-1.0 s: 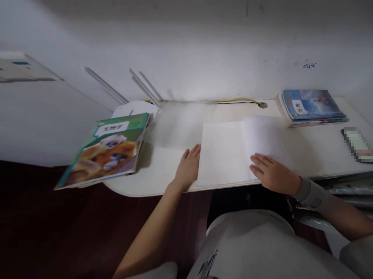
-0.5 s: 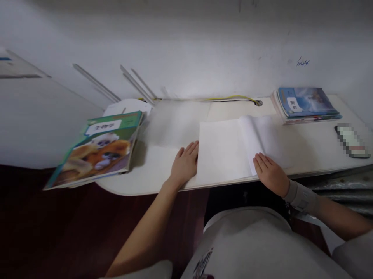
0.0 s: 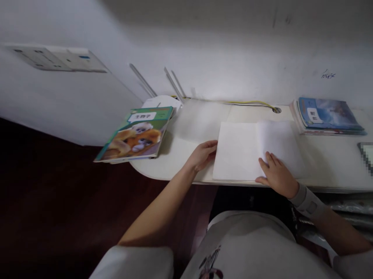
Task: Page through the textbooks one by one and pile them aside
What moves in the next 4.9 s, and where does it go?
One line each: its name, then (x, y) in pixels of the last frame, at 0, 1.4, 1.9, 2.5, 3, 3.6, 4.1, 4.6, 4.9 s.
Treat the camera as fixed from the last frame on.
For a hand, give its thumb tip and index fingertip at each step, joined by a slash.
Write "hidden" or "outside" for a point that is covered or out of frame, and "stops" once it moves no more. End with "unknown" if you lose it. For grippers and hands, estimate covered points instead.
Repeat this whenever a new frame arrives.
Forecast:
clear plastic book cover: (244, 154) (238, 154) (247, 154) (246, 155) (248, 155) (249, 156) (253, 154) stops
left hand: (221, 146)/(225, 143) (207, 161)/(213, 150) (271, 182)/(280, 175) (270, 178)/(281, 172) (270, 175)/(279, 167) (277, 174)/(284, 166) (226, 146)/(217, 136) (221, 148)/(221, 148) (222, 149)/(221, 148)
right hand: (256, 179)/(260, 159) (262, 173)/(260, 158) (293, 169)/(291, 158) (289, 170)/(292, 156) (284, 168)/(289, 153) (284, 168)/(287, 154) (275, 161)/(274, 150) stops

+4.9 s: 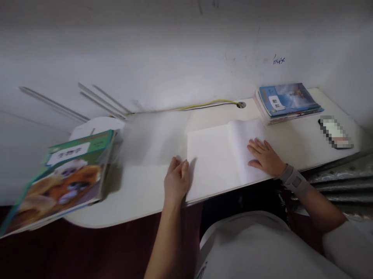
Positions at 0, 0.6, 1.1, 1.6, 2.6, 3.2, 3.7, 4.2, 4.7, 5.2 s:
blue math textbook with city skyline cover: (232, 157) (229, 159) (232, 155) (232, 157) (234, 156) (241, 156) (252, 151) (257, 149) (257, 148) (257, 145)
left hand: (188, 164)/(189, 162) (239, 181)/(236, 157) (212, 174)/(209, 158) (176, 161)/(175, 159) (193, 153)/(188, 153) (252, 113)/(245, 112) (183, 137)/(189, 133) (231, 159)/(228, 149) (234, 158)/(229, 146) (241, 168)/(231, 149)
right hand: (249, 163)/(246, 148) (278, 145)/(275, 137) (270, 141)/(268, 133) (268, 151)/(263, 145) (265, 153)/(259, 148) (274, 142)/(266, 149) (270, 147)/(269, 139) (264, 179)/(260, 163) (252, 182)/(249, 165) (268, 165)/(265, 148)

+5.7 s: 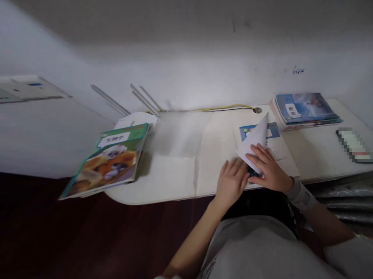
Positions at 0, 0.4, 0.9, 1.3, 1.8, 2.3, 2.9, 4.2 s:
blue math textbook with city skyline cover: (265, 151) (261, 153) (255, 153) (255, 153) (258, 154) (259, 155) (257, 155) (254, 155)
clear plastic book cover: (230, 157) (220, 158) (216, 158) (216, 157) (218, 157) (218, 158) (215, 158) (212, 159)
left hand: (247, 175)/(247, 164) (225, 173)/(214, 158) (220, 171)/(217, 158) (220, 171)/(218, 160) (222, 169)/(220, 158) (219, 169)/(219, 157) (221, 171)/(228, 163) (216, 180)/(218, 170)
right hand: (249, 179)/(245, 156) (242, 178)/(234, 168) (234, 184)/(226, 179) (226, 130)/(232, 116) (230, 135)/(234, 127) (230, 138)/(233, 129) (226, 131)/(228, 123) (232, 185)/(225, 182)

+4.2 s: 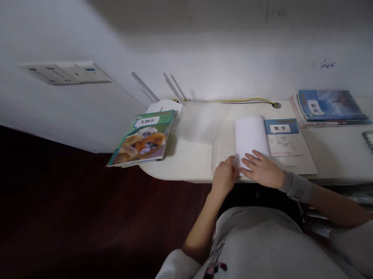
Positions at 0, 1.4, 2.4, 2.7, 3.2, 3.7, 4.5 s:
left hand: (232, 167)/(234, 158) (258, 177)/(256, 166) (253, 179)/(256, 176) (255, 180)/(257, 176) (259, 178)/(263, 171) (261, 179)/(264, 170) (257, 177)/(261, 169)
right hand: (248, 173)/(241, 170) (251, 137)/(251, 125) (251, 133)/(250, 120) (251, 135)/(249, 124) (251, 137)/(248, 123) (252, 137)/(248, 125) (249, 133)/(249, 123)

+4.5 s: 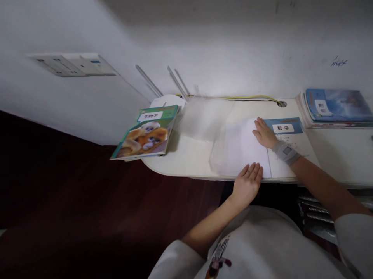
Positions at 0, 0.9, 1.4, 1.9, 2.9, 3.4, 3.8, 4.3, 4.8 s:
blue math textbook with city skyline cover: (268, 149) (274, 145) (272, 147) (270, 147) (268, 146) (270, 145) (277, 145) (288, 144) (290, 145)
clear plastic book cover: (232, 150) (241, 146) (249, 146) (249, 144) (240, 143) (246, 142) (252, 139) (288, 143) (293, 144)
left hand: (259, 177)/(263, 168) (209, 133)/(231, 133) (223, 127)/(255, 125) (225, 112)/(236, 104) unknown
right hand: (252, 131)/(253, 121) (268, 135)/(267, 128) (250, 146)/(253, 130) (254, 116)/(254, 112) (252, 106)/(251, 114) (258, 155)/(257, 140) (261, 162)/(257, 141) (353, 145)/(331, 135) (324, 152)/(323, 148)

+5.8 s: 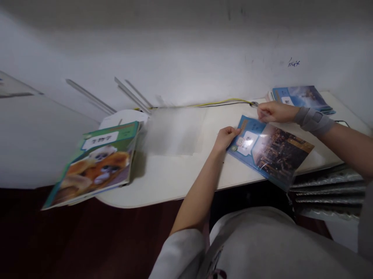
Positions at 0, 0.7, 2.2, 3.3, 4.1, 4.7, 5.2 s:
blue math textbook with city skyline cover: (269, 151) (269, 152) (270, 155) (272, 155) (266, 155) (259, 152) (249, 147)
clear plastic book cover: (270, 149) (270, 150) (271, 153) (272, 153) (267, 153) (260, 150) (249, 145)
left hand: (243, 129)/(235, 136) (242, 129)/(235, 136) (241, 132)/(241, 134) (243, 130)/(243, 133) (246, 135)/(245, 126) (245, 120)/(245, 123) (216, 126)/(217, 128)
right hand: (259, 123)/(262, 121) (257, 124)/(262, 124) (244, 125)/(254, 128) (248, 127)/(254, 130) (265, 149)/(258, 142) (296, 142)/(294, 143) (271, 122)/(268, 121)

